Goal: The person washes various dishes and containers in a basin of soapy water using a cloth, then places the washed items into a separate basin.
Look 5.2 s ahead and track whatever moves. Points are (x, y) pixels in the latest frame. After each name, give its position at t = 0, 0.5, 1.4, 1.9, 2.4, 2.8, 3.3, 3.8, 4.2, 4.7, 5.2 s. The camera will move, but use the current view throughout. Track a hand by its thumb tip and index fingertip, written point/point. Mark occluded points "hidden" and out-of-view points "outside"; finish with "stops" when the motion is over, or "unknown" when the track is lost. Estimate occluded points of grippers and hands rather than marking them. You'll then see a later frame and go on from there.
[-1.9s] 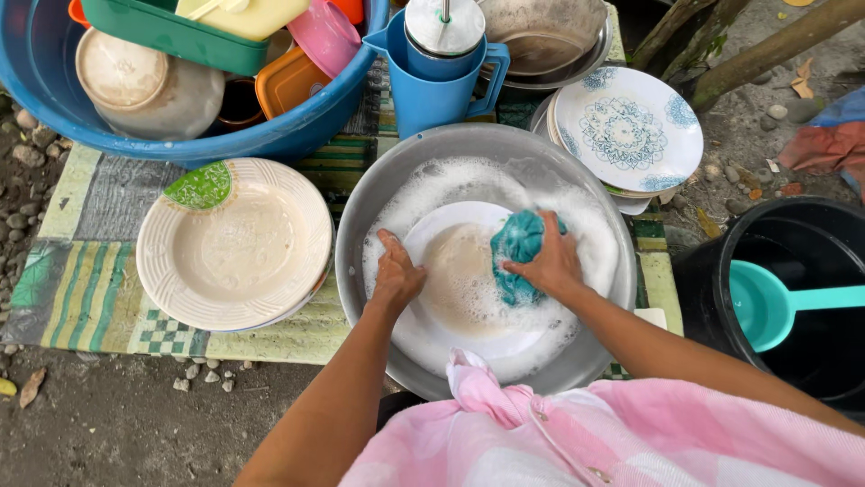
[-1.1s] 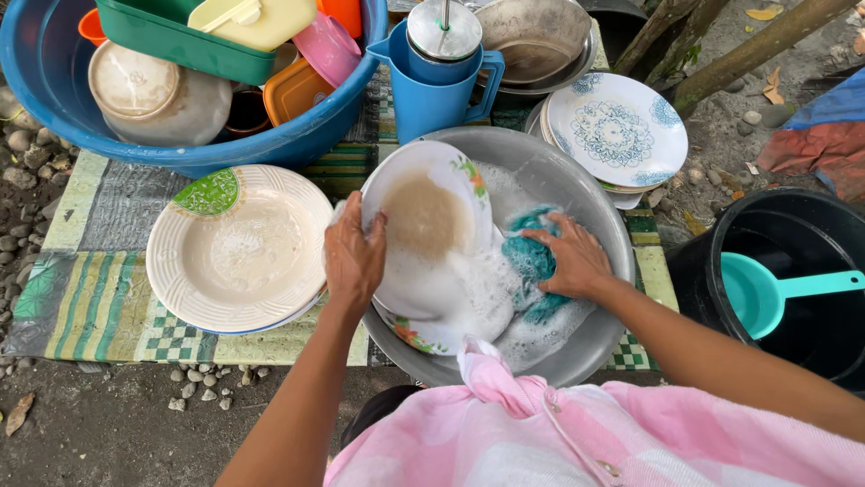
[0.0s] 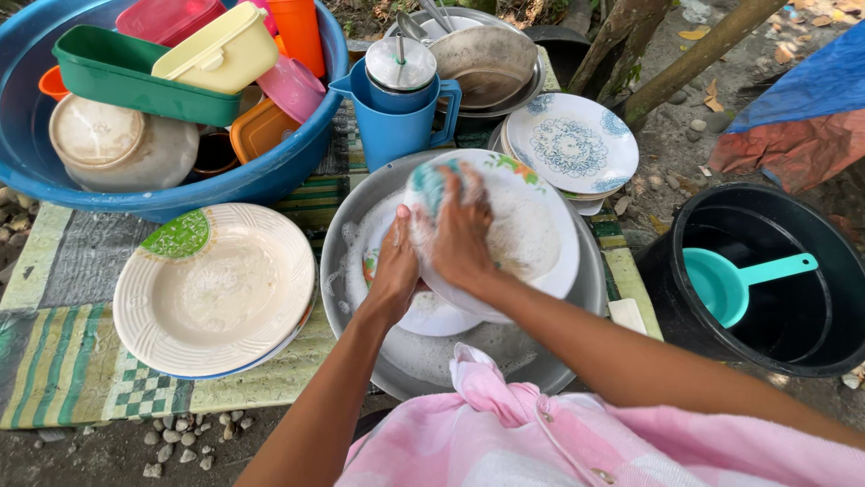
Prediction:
teal dishcloth: (430, 192) (429, 176) (430, 247) (412, 247) (423, 266) (515, 209) (490, 263) (486, 250) (498, 247) (412, 222) (456, 174)
white floral deep plate: (493, 233) (498, 219) (475, 231) (441, 219) (444, 219) (437, 194) (383, 213) (389, 226) (398, 233) (445, 280) (439, 265)
left hand: (394, 207)/(418, 205) (398, 194)/(420, 195) (394, 201)/(405, 203) (371, 197)/(380, 197) (376, 194)/(387, 193) (362, 223)/(396, 226) (317, 193)/(332, 201) (362, 207)/(359, 216) (368, 213)/(366, 220) (367, 215)/(383, 223) (366, 189)/(395, 231)
right hand: (423, 225)/(442, 169) (436, 184)/(447, 127) (432, 274)/(412, 219) (421, 267)/(419, 214) (424, 307)/(411, 228) (529, 179)/(542, 158) (490, 294)/(481, 244) (500, 296)/(484, 239) (516, 297)/(513, 248) (451, 233)/(451, 177) (443, 164)/(455, 132)

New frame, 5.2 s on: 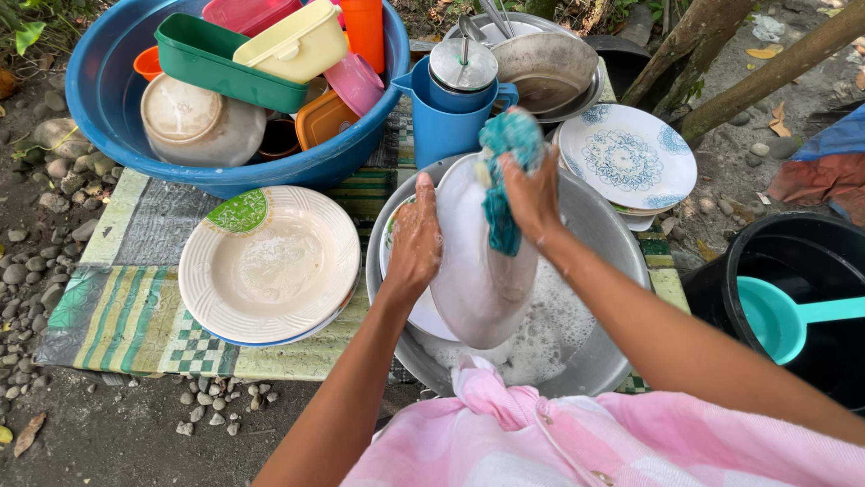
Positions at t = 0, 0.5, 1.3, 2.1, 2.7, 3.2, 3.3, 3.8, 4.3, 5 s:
teal dishcloth: (507, 169) (520, 203) (425, 217) (433, 217) (481, 234) (507, 247) (493, 259) (475, 283) (475, 281) (467, 291)
white floral deep plate: (481, 257) (453, 233) (450, 276) (435, 229) (430, 211) (385, 238) (334, 239) (145, 274) (268, 252) (272, 258)
white floral deep plate: (426, 291) (426, 291) (426, 291) (426, 291) (426, 291) (426, 291) (426, 291) (426, 291) (426, 291) (480, 286)
left hand: (420, 174)/(440, 219) (360, 180)/(399, 195) (375, 190)/(418, 196) (366, 192)/(402, 203) (348, 195)/(376, 200) (315, 212)/(312, 225) (266, 228)/(262, 238) (158, 287)/(127, 283) (318, 308)/(295, 281) (440, 301)/(420, 249)
right hand: (496, 158)/(511, 127) (522, 180)/(543, 173) (423, 249)/(412, 191) (425, 245)/(417, 205) (462, 259)/(467, 222) (497, 224)/(499, 198) (484, 269)/(489, 223) (473, 313)/(454, 253) (476, 305)/(460, 247) (471, 304)/(459, 275)

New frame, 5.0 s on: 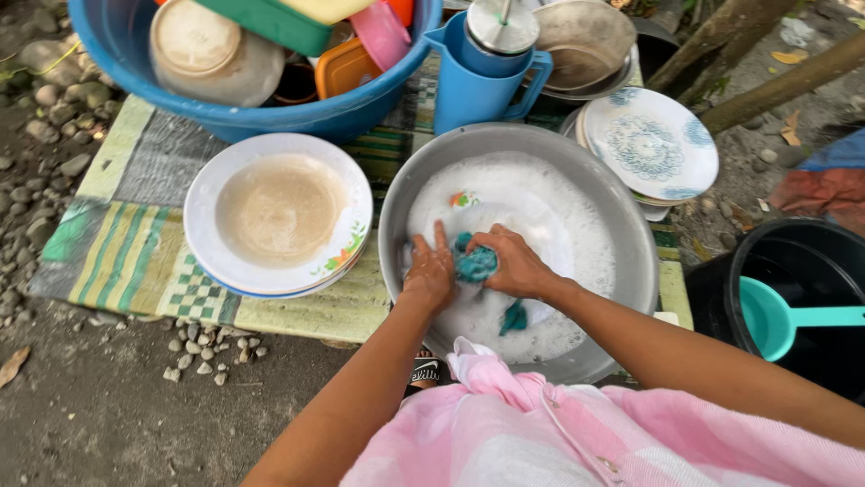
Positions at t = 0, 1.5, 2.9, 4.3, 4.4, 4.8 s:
teal dishcloth: (477, 266) (555, 208) (582, 206) (516, 211) (520, 205) (517, 214)
white floral deep plate: (507, 257) (526, 270) (547, 271) (576, 258) (571, 253) (588, 263)
left hand: (447, 275)/(432, 220) (459, 280)/(416, 272) (463, 271)/(434, 253) (483, 260)/(493, 253) (485, 265)/(493, 257) (495, 262)/(499, 252)
right hand: (480, 280)/(471, 250) (569, 204)/(574, 166) (592, 201)/(601, 163) (491, 190)/(492, 163) (499, 169)/(507, 151) (498, 177)/(501, 154)

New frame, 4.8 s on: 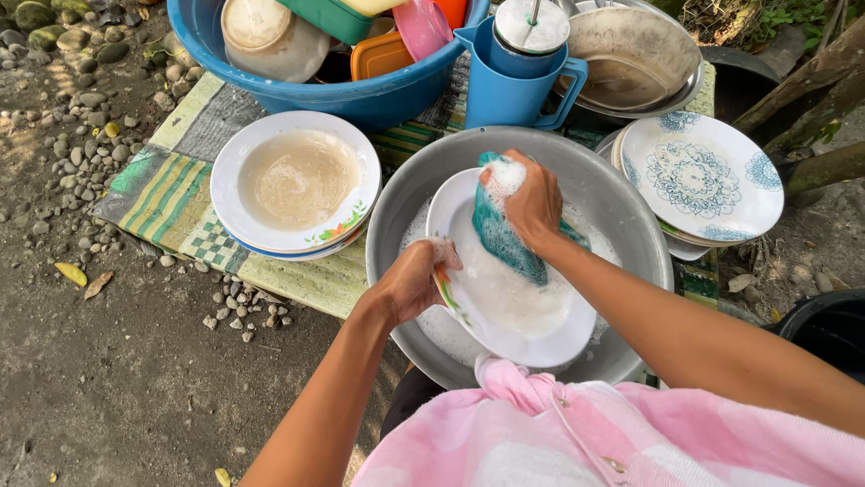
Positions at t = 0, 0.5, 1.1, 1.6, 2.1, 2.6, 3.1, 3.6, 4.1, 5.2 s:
teal dishcloth: (503, 221) (531, 224) (463, 240) (471, 233) (547, 166) (548, 238) (528, 241) (480, 214) (466, 183) (582, 201)
white floral deep plate: (511, 268) (439, 236) (450, 227) (464, 210) (471, 180) (450, 227) (435, 221) (450, 230) (486, 272) (489, 210)
left hand: (457, 261)/(471, 254) (395, 241)/(402, 250) (410, 227)/(416, 244) (387, 201)/(431, 222) (411, 205)/(450, 215) (404, 192)/(392, 195) (404, 187)/(389, 196) (387, 189)/(412, 198) (447, 180)/(457, 186) (426, 172)/(429, 186)
right hand: (487, 179)/(497, 157) (518, 242)/(539, 189) (470, 265)/(462, 223) (457, 273)/(465, 208) (527, 196)/(566, 138) (536, 284)/(552, 220) (543, 282)/(532, 223) (471, 246)/(484, 194) (447, 182)/(468, 147) (553, 167)/(574, 171)

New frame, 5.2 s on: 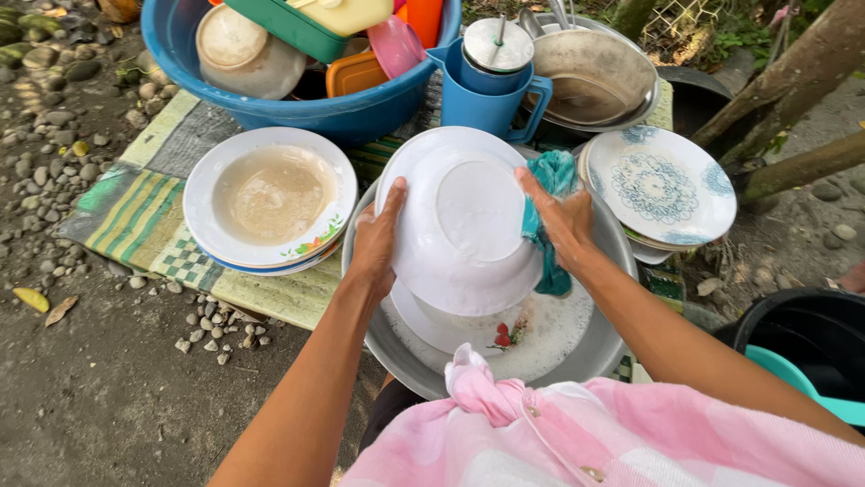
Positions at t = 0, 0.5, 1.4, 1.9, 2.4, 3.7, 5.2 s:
teal dishcloth: (549, 210) (575, 256) (463, 251) (494, 234) (473, 249) (482, 241) (499, 239)
white floral deep plate: (462, 221) (468, 234) (440, 272) (473, 267) (475, 261) (392, 222) (428, 231)
left hand: (400, 185)/(404, 199) (414, 188)/(452, 212) (370, 233)/(407, 243) (405, 248)/(411, 253) (412, 247)/(437, 262) (363, 193)/(358, 203) (338, 203)/(359, 209)
right hand: (520, 178)/(540, 182) (567, 284)/(549, 238) (430, 269)/(439, 236) (478, 254)/(497, 211) (461, 261)/(466, 219) (477, 302)/(483, 247) (490, 201)/(490, 179)

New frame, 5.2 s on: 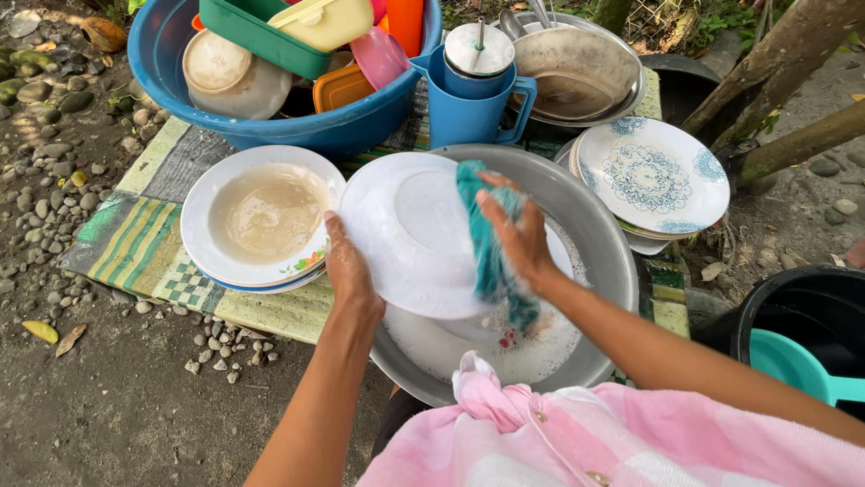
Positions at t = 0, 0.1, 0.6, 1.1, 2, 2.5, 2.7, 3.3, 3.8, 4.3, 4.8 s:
teal dishcloth: (492, 241) (459, 245) (498, 260) (470, 275) stops
white floral deep plate: (422, 235) (409, 226) (433, 250) (333, 240) (256, 219) (265, 217) stops
plate stack with blue-patterned top: (651, 176) (651, 176) (651, 176) (651, 176) (651, 176) (651, 176) (651, 176) (644, 179) (670, 190) (552, 194) (443, 226)
white square plate: hidden hidden hidden hidden hidden hidden hidden hidden hidden (683, 181) (631, 188)
left hand: (327, 214)/(350, 218) (321, 230)/(348, 221) (358, 227)/(373, 229) (242, 270)/(267, 285) (224, 265)/(178, 271) (326, 234)/(296, 198) (407, 232)/(420, 229) (529, 254)/(539, 260) (560, 230)/(553, 238) (503, 212)/(479, 190) (402, 240)/(378, 210)
right hand: (479, 204)/(479, 181) (446, 245)/(445, 206) (466, 188)/(473, 182) (389, 234)/(382, 221) (335, 307)/(303, 299) (469, 364)/(457, 348) (560, 306)/(552, 289) (657, 226)/(653, 234) (682, 236)/(666, 236) (668, 234)/(636, 239) (643, 237)/(628, 243)

